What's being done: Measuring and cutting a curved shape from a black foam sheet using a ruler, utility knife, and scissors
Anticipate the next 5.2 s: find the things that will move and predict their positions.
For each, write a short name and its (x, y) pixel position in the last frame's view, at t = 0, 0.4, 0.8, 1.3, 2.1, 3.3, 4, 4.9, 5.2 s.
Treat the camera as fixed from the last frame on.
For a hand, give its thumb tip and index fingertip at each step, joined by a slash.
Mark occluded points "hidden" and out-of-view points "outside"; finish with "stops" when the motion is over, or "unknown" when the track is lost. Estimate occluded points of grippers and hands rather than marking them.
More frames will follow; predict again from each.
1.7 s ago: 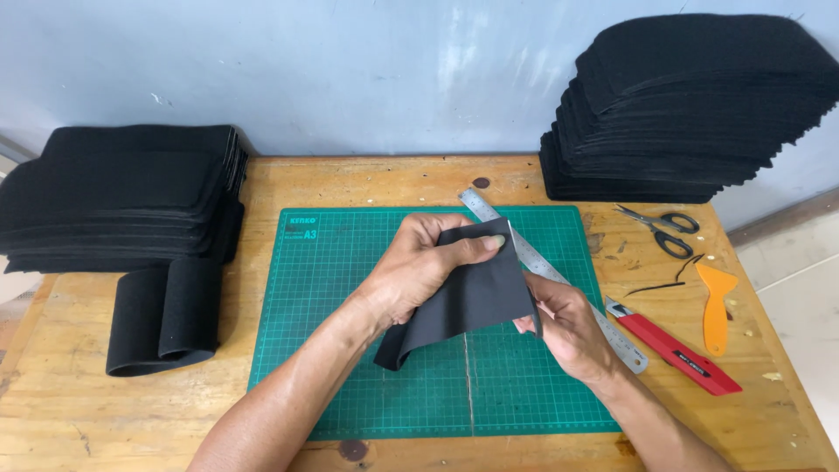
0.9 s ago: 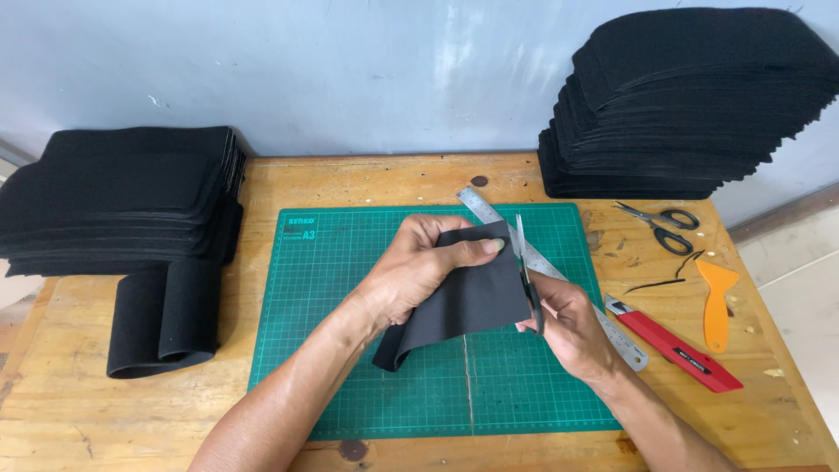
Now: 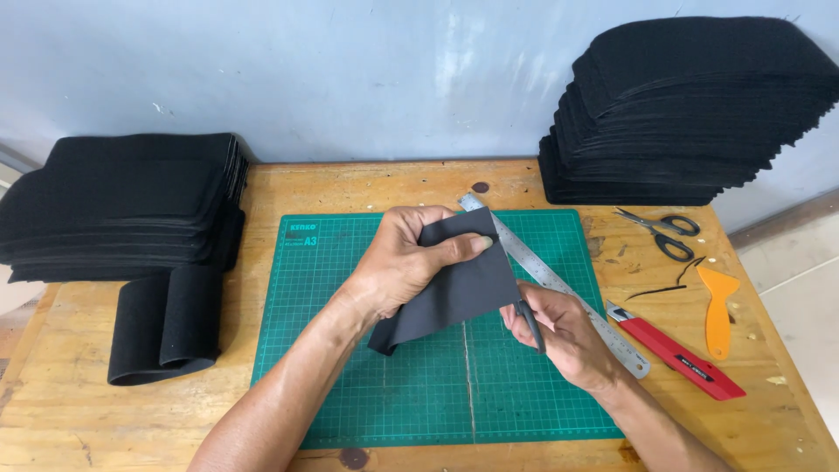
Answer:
black foam sheet strip: (456, 281) (459, 285) (459, 286) (463, 292) (440, 275) (444, 275) (413, 259) (404, 274) (414, 284)
black-handled scissors: (520, 299) (524, 294) (519, 299) (523, 299) (513, 295) (520, 295) (568, 274) (551, 264) (543, 280)
left hand: (486, 244)/(472, 246) (491, 243)/(476, 250) (486, 245)/(473, 252) (494, 253)/(482, 258) (466, 237)/(455, 226) (465, 239)/(454, 227) (430, 218)/(419, 213) (428, 238)/(424, 232) (436, 240)/(439, 240)
right hand: (509, 321)/(515, 338) (513, 322)/(519, 341) (501, 318)/(513, 343) (510, 314)/(516, 338) (509, 328)/(509, 338) (517, 318)/(514, 340) (552, 300)/(534, 309) (536, 294)/(545, 275) (538, 303)/(566, 267)

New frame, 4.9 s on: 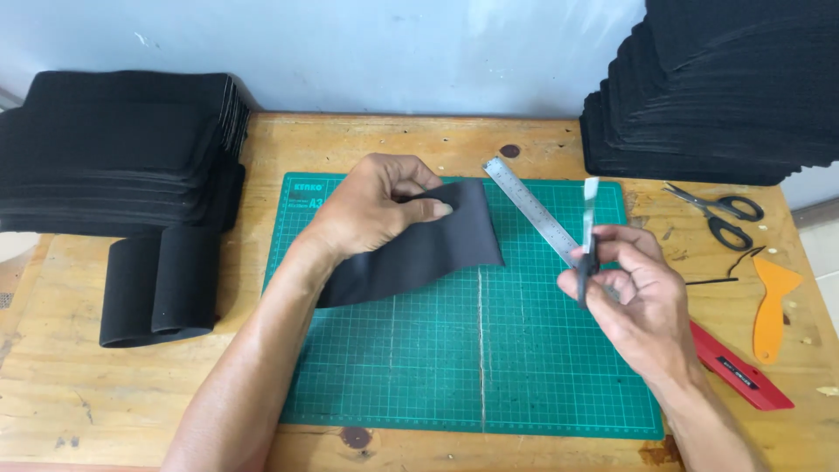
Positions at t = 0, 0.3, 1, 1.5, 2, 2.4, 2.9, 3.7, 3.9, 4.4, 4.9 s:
black foam sheet strip: (417, 252) (427, 263) (405, 222) (441, 232) (459, 280) (457, 291) (470, 307) (499, 319) (500, 322) stops
black-handled scissors: (587, 249) (573, 264) (568, 254) (579, 275) (530, 266) (567, 272) (554, 285) (560, 271) (547, 274) (540, 280) (540, 279)
left hand: (446, 211)/(442, 204) (456, 215)/(459, 214) (406, 145)/(411, 134) (437, 156)/(445, 148) (479, 210)/(469, 192) (512, 206)/(487, 208) (528, 221)/(468, 237) (534, 211)/(509, 216) (523, 215)/(486, 222) (522, 220)/(477, 233) (521, 221)/(458, 244)
right hand: (566, 282)/(578, 261) (565, 288)/(602, 252) (556, 280)/(588, 260) (546, 322)/(564, 268) (521, 308)/(541, 277) (555, 303)/(551, 325) (545, 316)/(540, 324) (535, 295)/(529, 297) (531, 300)/(506, 281) (533, 288)/(524, 313) (528, 292)/(516, 306)

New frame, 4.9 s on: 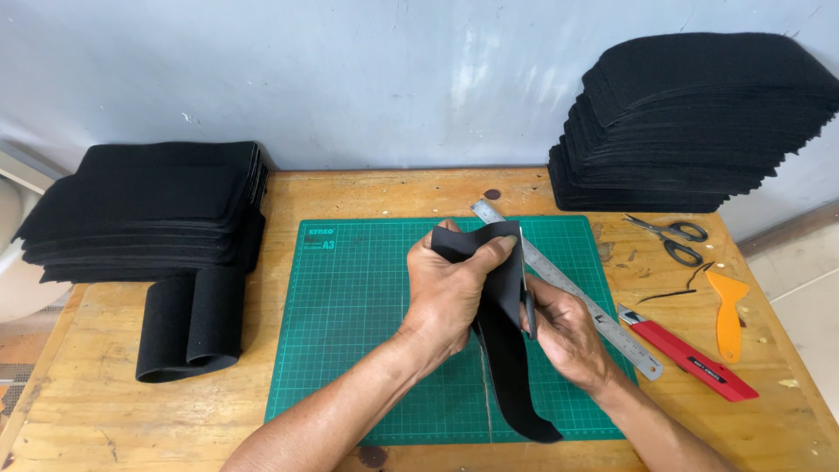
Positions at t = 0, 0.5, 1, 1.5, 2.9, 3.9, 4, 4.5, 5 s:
black foam sheet strip: (501, 325) (504, 328) (502, 327) (495, 304) (504, 322) (508, 327) (508, 327) (509, 330) (501, 312)
black-handled scissors: (527, 290) (532, 290) (530, 291) (541, 280) (531, 291) (532, 297) (532, 297) (534, 297) (539, 285)
left hand: (507, 239)/(458, 260) (511, 244)/(482, 260) (520, 247)/(492, 262) (512, 239)/(490, 239) (506, 236)/(478, 233) (507, 241)/(476, 243) (508, 242)/(477, 244) (512, 244)/(481, 244) (509, 232)/(480, 228)
right hand: (518, 301)/(510, 316) (522, 304)/(500, 297) (511, 305)/(510, 315) (532, 295)/(513, 309) (512, 297)/(505, 317) (509, 296)/(504, 314) (507, 296)/(506, 316) (515, 299)/(505, 313) (522, 297)/(516, 315)

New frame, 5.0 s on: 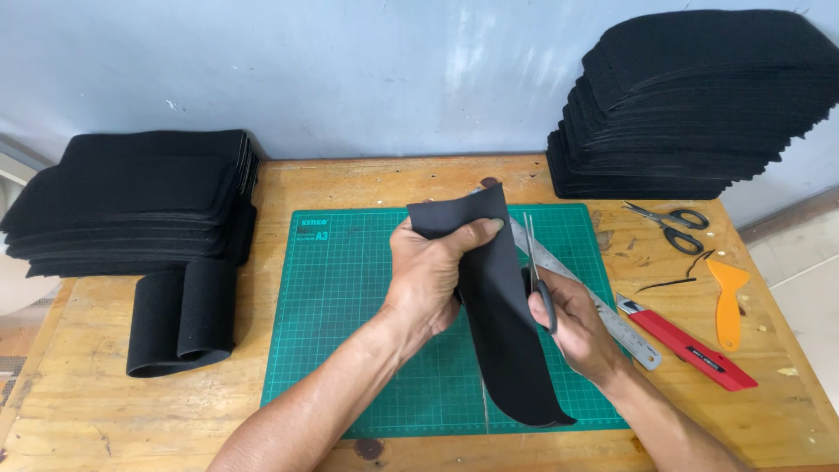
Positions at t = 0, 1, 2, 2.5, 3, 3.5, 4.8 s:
black foam sheet strip: (497, 304) (475, 280) (481, 263) (484, 269) (489, 273) (492, 281) (477, 331)
black-handled scissors: (536, 275) (538, 272) (539, 266) (538, 286) (544, 291) (540, 283) (580, 245)
left hand: (505, 221)/(475, 217) (478, 193)/(458, 185) (500, 209)/(477, 202) (506, 227)/(479, 208) (508, 227)/(483, 213) (512, 230)/(491, 221) (515, 309)/(515, 282)
right hand: (518, 289)/(512, 306) (526, 291)/(523, 299) (528, 276)/(522, 288) (522, 294)/(513, 304) (524, 296)/(510, 304) (519, 287)/(516, 308) (552, 262)/(582, 246)

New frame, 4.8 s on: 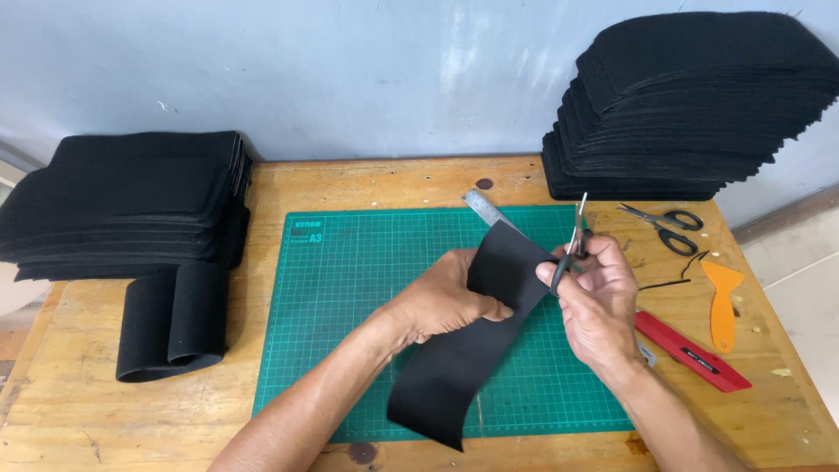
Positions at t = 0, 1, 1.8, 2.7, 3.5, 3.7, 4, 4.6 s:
black foam sheet strip: (469, 334) (451, 303) (452, 309) (468, 312) (467, 321) stops
black-handled scissors: (572, 246) (519, 286) (520, 284) (521, 290) (524, 292) stops
left hand: (507, 311)/(507, 285) (479, 225)/(454, 231) (488, 231)/(463, 237) (496, 235)/(465, 238) (500, 241)/(468, 242) (502, 243)/(469, 246) (504, 247)/(471, 247) (509, 247)/(475, 246)
right hand: (544, 264)/(574, 248) (510, 310)/(516, 326) (507, 305)/(517, 326) (506, 311)/(515, 332) (510, 313)/(507, 329) (510, 316)/(505, 329) (513, 320)/(507, 334) (521, 314)/(509, 328)

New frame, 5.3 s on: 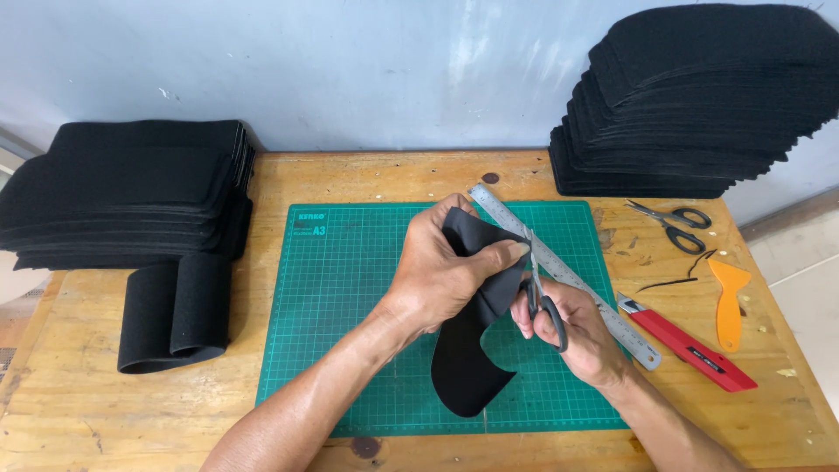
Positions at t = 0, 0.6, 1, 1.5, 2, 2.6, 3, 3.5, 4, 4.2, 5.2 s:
black foam sheet strip: (472, 315) (460, 314) (459, 313) (461, 313) (463, 315) (488, 321) (493, 324) (490, 322) (482, 318) (479, 315) (448, 309)
left hand: (525, 242)/(492, 239) (505, 241)/(479, 238) (504, 243)/(479, 239) (508, 245)/(482, 241) (514, 246)/(485, 244) (529, 240)/(492, 248) (526, 239)/(489, 248) (524, 239)/(485, 247) (514, 242)/(479, 243) (514, 241)/(481, 241) (492, 241)/(473, 236)
right hand: (536, 316)/(520, 327) (528, 314)/(524, 332) (525, 312)/(527, 333) (528, 314)/(528, 334) (524, 313)/(526, 331) (528, 314)/(530, 335) (528, 313)/(531, 337) (522, 313)/(526, 334) (523, 312)/(520, 335) (524, 313)/(522, 336) (518, 319)/(524, 341)

